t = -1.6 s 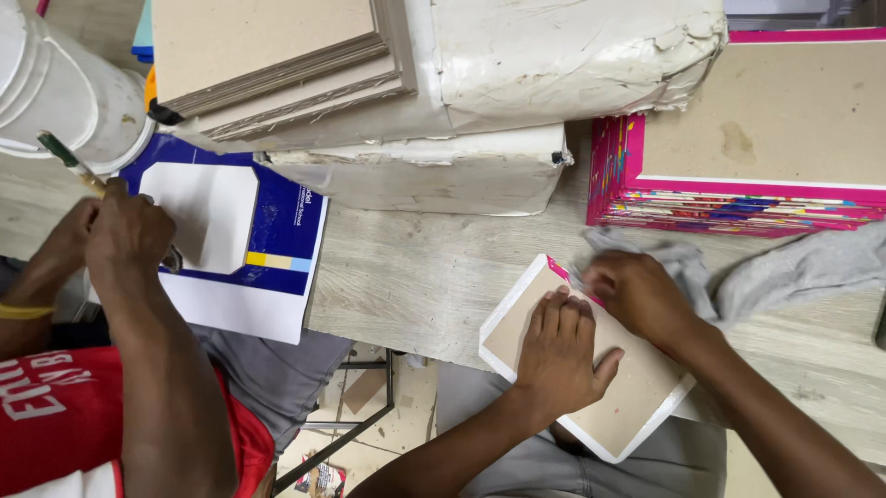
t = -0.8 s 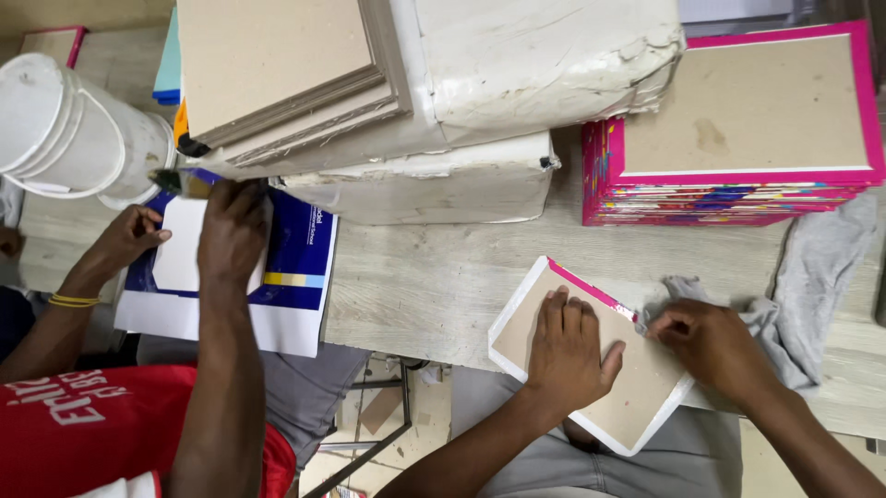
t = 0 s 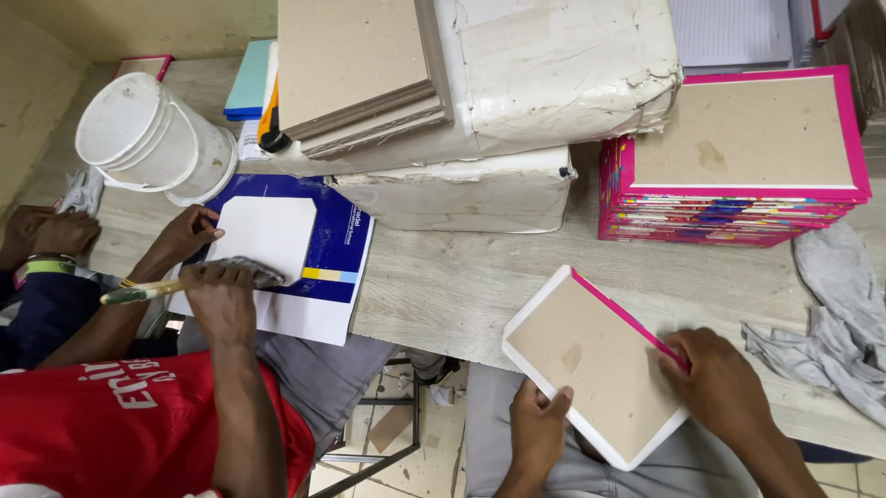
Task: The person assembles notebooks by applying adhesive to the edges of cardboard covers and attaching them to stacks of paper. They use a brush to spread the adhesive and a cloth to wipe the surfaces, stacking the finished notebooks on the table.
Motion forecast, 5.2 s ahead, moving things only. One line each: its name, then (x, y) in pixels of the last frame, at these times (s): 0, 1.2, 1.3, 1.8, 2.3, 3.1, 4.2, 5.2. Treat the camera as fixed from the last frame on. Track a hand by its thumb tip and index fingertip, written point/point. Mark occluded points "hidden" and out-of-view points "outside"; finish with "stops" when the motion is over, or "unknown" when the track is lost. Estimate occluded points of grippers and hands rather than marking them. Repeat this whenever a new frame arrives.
pink-edged cardboard notebook cover: (598, 367) (627, 320) (628, 323) (618, 357) (619, 361) (620, 358) (626, 358) (616, 426)
grey wiping cloth: (828, 325) (828, 325) (828, 325) (828, 325) (808, 300) (821, 327) (760, 272) (766, 304)
left hand: (568, 390)/(560, 395) (582, 264)/(585, 243) (581, 263)/(586, 251) (632, 355)/(663, 318) (627, 344)/(651, 329) (630, 341)/(638, 298) (603, 321)/(604, 303) (593, 382)/(565, 364)
right hand: (663, 361)/(669, 356) (687, 316)/(701, 276) (687, 314)/(699, 283) (703, 378)/(698, 364) (697, 360)/(682, 364) (712, 389)/(698, 379) (613, 295)/(615, 299) (618, 337)/(619, 311)

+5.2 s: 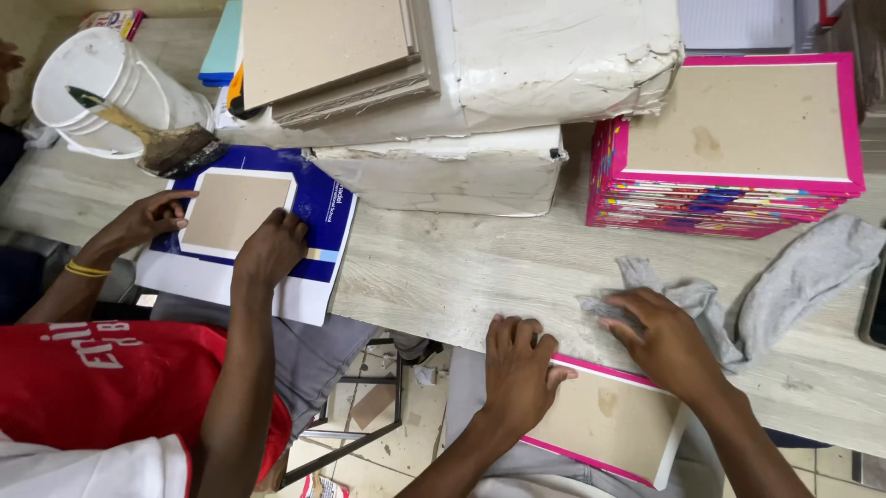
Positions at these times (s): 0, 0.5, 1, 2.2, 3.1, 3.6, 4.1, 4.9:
pink-edged cardboard notebook cover: (598, 415) (601, 394) (595, 376) (599, 397) (652, 425) (695, 454) (693, 447) (585, 373)
grey wiping cloth: (755, 297) (808, 308) stops
left hand: (577, 371)/(550, 352) (581, 356)/(546, 358) (634, 350)/(616, 354) (594, 313)/(604, 323) (640, 355)/(625, 363) (671, 379)/(681, 355) (672, 372)/(671, 381) (517, 296)/(492, 312)
right hand: (604, 326)/(606, 301) (674, 361)/(672, 371) (657, 349)/(640, 342) (683, 358)/(672, 320) (635, 372)/(624, 384) (679, 370)/(697, 407) (674, 383)/(678, 414) (705, 311)/(641, 299)

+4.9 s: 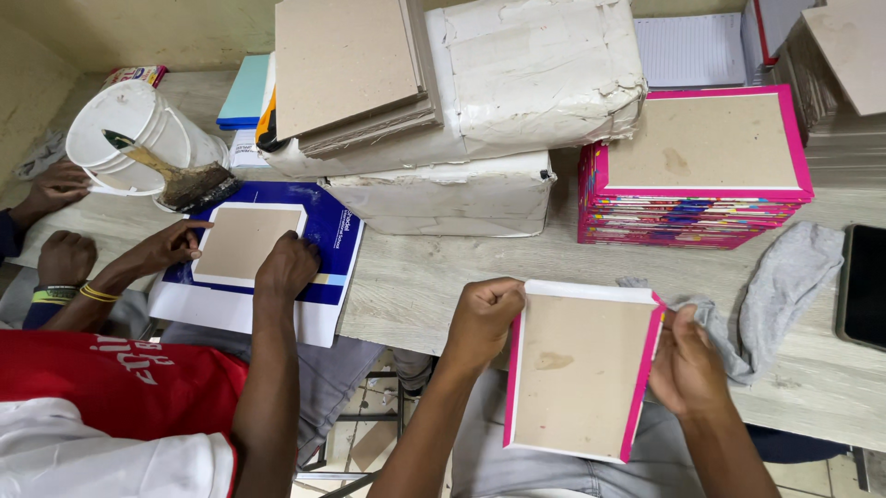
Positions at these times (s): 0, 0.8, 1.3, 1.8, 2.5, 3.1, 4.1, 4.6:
pink-edged cardboard notebook cover: (581, 371) (618, 372) (611, 335) (609, 340) (547, 336) (546, 335) (545, 334) (604, 377)
grey wiping cloth: (768, 304) (768, 304) (768, 304) (768, 304) (714, 266) (707, 265) (782, 335) (782, 335)
left hand: (515, 298)/(493, 313) (569, 305)/(578, 315) (581, 293)/(575, 250) (616, 302)/(612, 255) (577, 333)/(601, 324) (568, 330)/(584, 331) (498, 386)/(484, 392) (522, 342)/(523, 355)
right hand: (687, 309)/(629, 303) (678, 310)/(666, 310) (671, 270)/(657, 262) (621, 304)/(659, 275) (596, 293)/(590, 290) (576, 277)/(585, 279) (525, 318)/(520, 298) (533, 351)/(533, 355)

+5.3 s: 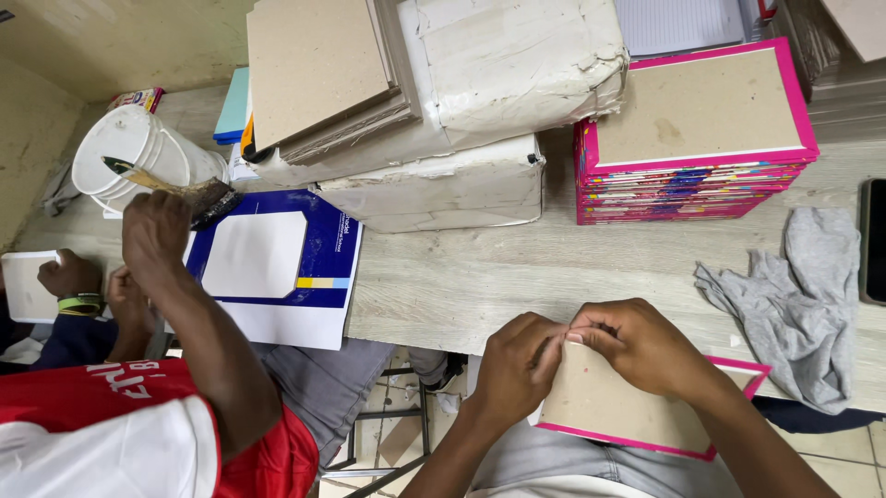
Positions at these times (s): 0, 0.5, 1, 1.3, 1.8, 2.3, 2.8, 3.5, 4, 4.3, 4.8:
pink-edged cardboard notebook cover: (640, 397) (651, 406) (619, 354) (579, 359) (573, 419) (586, 433) (572, 385) (572, 424) (608, 341) (621, 338) (619, 335)
left hand: (558, 338)/(566, 331) (587, 321)/(575, 342) (483, 325)/(548, 325) (530, 319)/(530, 351) (588, 362)/(576, 376) (575, 351)/(582, 369) (520, 316)/(519, 330) (530, 349)/(491, 358) (565, 261)/(568, 273) (593, 288)/(578, 245) (619, 299)/(615, 259)
right hand: (571, 332)/(571, 348) (592, 329)/(593, 349) (654, 277)/(653, 280) (674, 282)/(648, 251) (608, 362)/(602, 369) (609, 388)/(583, 354) (662, 328)/(624, 339) (638, 381)/(623, 390) (664, 273)/(653, 266) (671, 284)/(658, 259) (639, 291)/(647, 263)

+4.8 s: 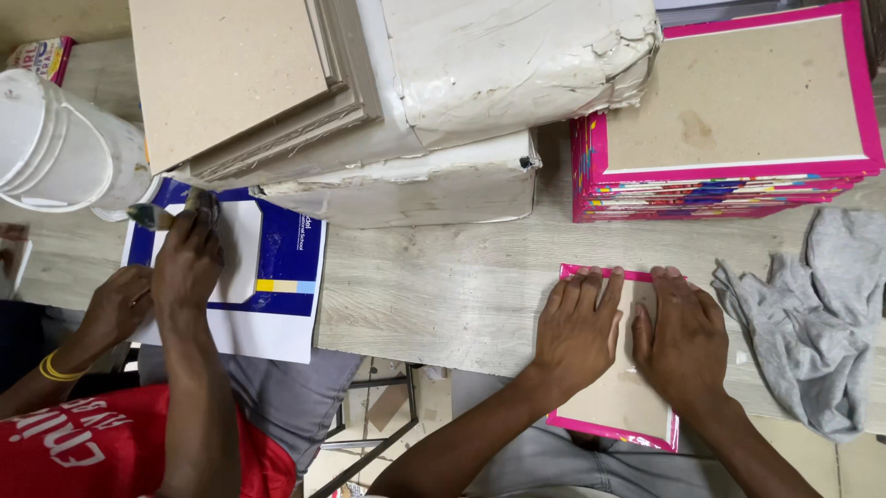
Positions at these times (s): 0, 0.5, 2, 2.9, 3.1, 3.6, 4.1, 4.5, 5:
pink-edged cardboard notebook cover: (619, 357) (598, 363) (552, 355) (565, 353) (591, 359) (593, 358) (588, 402) (585, 415) (751, 420)
grey wiping cloth: (810, 321) (810, 321) (732, 331) (817, 318) stops
left hand: (620, 314)/(618, 270) (591, 320)/(618, 285) (551, 324)/(579, 313) (536, 422)/(550, 445) (552, 429)/(563, 429) (523, 423)/(536, 404) (472, 364)/(509, 338) (484, 376)/(507, 363) (581, 455)/(600, 454)
right hand: (643, 305)/(654, 274) (750, 363)/(770, 325) (672, 354)/(665, 363) (773, 318)/(789, 299) (699, 340)/(697, 337) (690, 398)/(657, 376) (676, 437)/(696, 476) (645, 470)/(631, 449) outside/(845, 382)

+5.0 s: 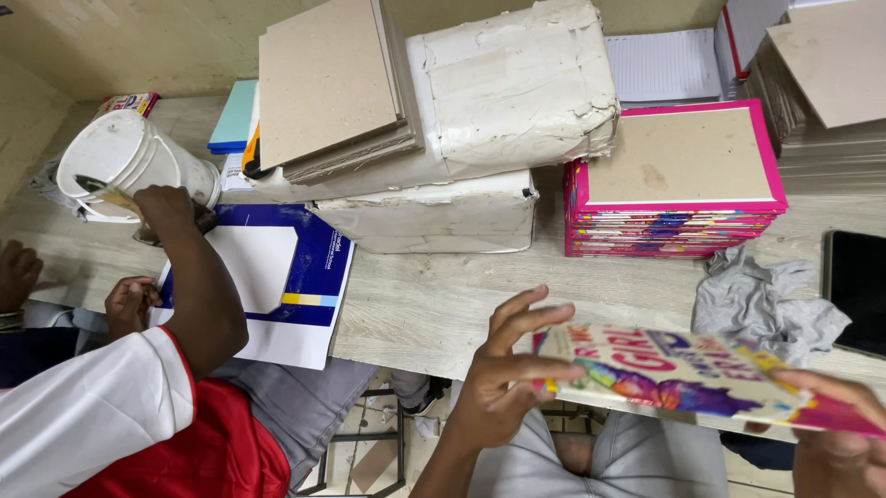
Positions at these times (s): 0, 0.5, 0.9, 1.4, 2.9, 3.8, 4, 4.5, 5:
pink-edged cardboard notebook cover: (692, 376) (725, 247) (703, 197) (663, 173) (643, 268) hidden hidden hidden hidden
bunch of pink printed notebook covers: (678, 158) (678, 158) (678, 158) (678, 158) (651, 255) (593, 312) (583, 312) stops
long white wrapped paper package: (443, 108) (437, 108) (424, 89) stops
left hand: (561, 383)/(573, 370) (487, 158)/(372, 171) (484, 134)/(372, 156) (491, 118)/(379, 153) (567, 306)/(552, 267) (519, 329)/(511, 291) (526, 335)/(505, 272) (495, 293)/(511, 301) (492, 292)/(505, 280)
right hand: (865, 442)/(779, 377) (867, 303)/(842, 268) (798, 248)/(803, 229) (739, 210)/(774, 190) (734, 295)/(771, 274) (637, 343)/(657, 300) (628, 349)/(662, 272) (647, 305)/(641, 300) (650, 305)/(640, 287)

